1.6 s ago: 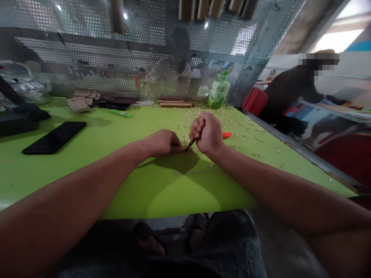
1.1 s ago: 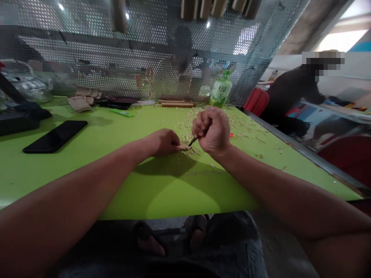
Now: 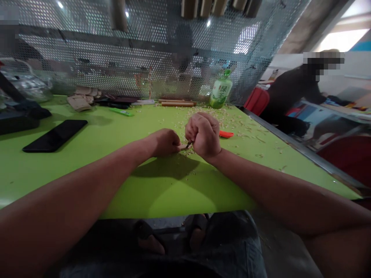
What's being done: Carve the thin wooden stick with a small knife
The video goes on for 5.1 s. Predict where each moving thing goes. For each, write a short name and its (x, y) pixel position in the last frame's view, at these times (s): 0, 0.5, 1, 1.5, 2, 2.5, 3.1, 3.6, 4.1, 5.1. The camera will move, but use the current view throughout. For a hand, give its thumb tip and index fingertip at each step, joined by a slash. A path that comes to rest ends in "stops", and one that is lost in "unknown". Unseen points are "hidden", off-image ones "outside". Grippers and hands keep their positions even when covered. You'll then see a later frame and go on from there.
small metal carving knife: (190, 144) (189, 143) (190, 143) (190, 143) (191, 142) (189, 144) (191, 143) (192, 143) (192, 141) (199, 134)
left hand: (178, 149)/(172, 153) (179, 149)/(173, 152) (183, 150)/(174, 153) (179, 150)/(173, 152) (177, 149)/(172, 152) (178, 149)/(171, 152) (179, 150)/(175, 151) (179, 150)/(173, 153) (179, 150)/(176, 152) (185, 149)/(178, 148)
right hand: (194, 113)/(199, 131) (194, 110)/(201, 127) (200, 108)/(205, 124) (197, 110)/(202, 128) (200, 106)/(202, 124) (188, 119)/(199, 130) (200, 108)/(205, 124) (199, 114)/(210, 131) (204, 101)/(210, 121) (199, 111)/(208, 122)

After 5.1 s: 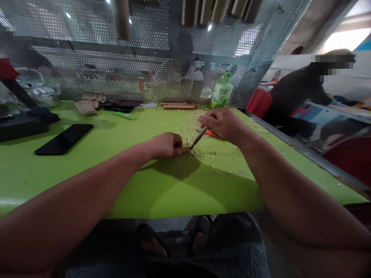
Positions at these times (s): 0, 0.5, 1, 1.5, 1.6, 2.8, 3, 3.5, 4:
thin wooden stick: (184, 149) (160, 123) (163, 132) (171, 123) (173, 118) (172, 112) (172, 114) stops
small metal carving knife: (199, 137) (192, 104) (181, 123) (191, 114) (191, 115) (183, 121) stops
left hand: (186, 152)/(179, 151) (164, 105)/(166, 102) (175, 105)/(177, 105) (166, 101)/(167, 100) (169, 101)/(166, 101) (180, 115)/(172, 125) (182, 118)/(170, 128) stops
right hand: (198, 115)/(208, 125) (204, 102)/(206, 110) (179, 132)/(178, 131) (179, 124)/(186, 127) (176, 130)/(186, 125) (184, 121)/(184, 130) (184, 121)/(184, 133) (182, 123)/(184, 136) (182, 124)/(186, 135)

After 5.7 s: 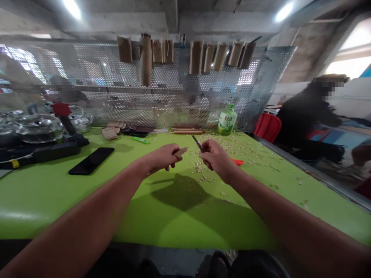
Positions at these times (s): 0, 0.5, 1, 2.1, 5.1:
thin wooden stick: (179, 153) (184, 164) (187, 170) (191, 176) hidden
small metal carving knife: hidden (198, 151) (205, 165) (202, 170) (198, 178)
left hand: (183, 160)/(181, 157) (183, 169)/(182, 167) (185, 177)/(184, 174) (189, 181)/(188, 181) unknown

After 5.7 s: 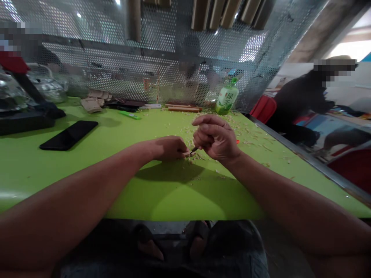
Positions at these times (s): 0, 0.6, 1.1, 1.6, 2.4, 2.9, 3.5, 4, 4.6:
right hand: (203, 127)/(197, 123) (200, 130)/(194, 126) (197, 140)/(191, 138) (200, 133)/(196, 127) (200, 129)/(196, 124) (193, 134)/(188, 133) (201, 135)/(201, 131) (203, 127)/(203, 123) (199, 130)/(199, 126)

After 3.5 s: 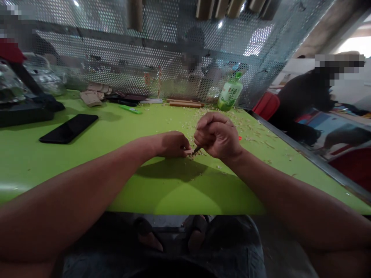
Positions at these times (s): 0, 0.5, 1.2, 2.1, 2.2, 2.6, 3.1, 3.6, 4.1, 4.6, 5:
right hand: (204, 130)/(205, 125) (206, 122)/(207, 118) (202, 125)/(203, 120) (203, 133)/(202, 130) (204, 135)/(202, 133) (207, 123)/(207, 118) (203, 128)/(202, 123) (203, 125)/(203, 122) (204, 125)/(203, 121) (198, 132)/(196, 129) (202, 122)/(202, 121)

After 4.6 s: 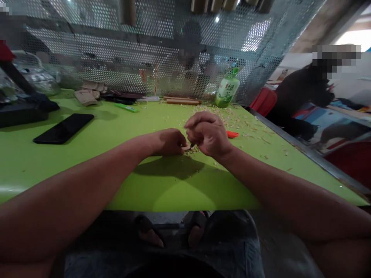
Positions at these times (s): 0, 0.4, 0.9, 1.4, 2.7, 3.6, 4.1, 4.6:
thin wooden stick: (185, 148) (184, 148) (185, 147) (184, 144) (171, 106) (171, 106) (172, 103) (166, 117)
small metal carving knife: (192, 144) (194, 143) (195, 141) (196, 137) (192, 112) (192, 111) (185, 117) (195, 105)
left hand: (183, 152)/(180, 154) (184, 151)/(181, 153) (183, 151)/(181, 153) (179, 148)/(176, 148) (176, 107)/(171, 115) (172, 109)/(171, 112) (173, 106)/(175, 103) (176, 98)/(178, 98)
right hand: (194, 129)/(192, 126) (198, 119)/(197, 118) (198, 112)/(198, 110) (203, 107)/(201, 106) (199, 109)/(199, 117) (199, 109)/(201, 117) (186, 127)/(183, 129) (199, 111)/(193, 109)

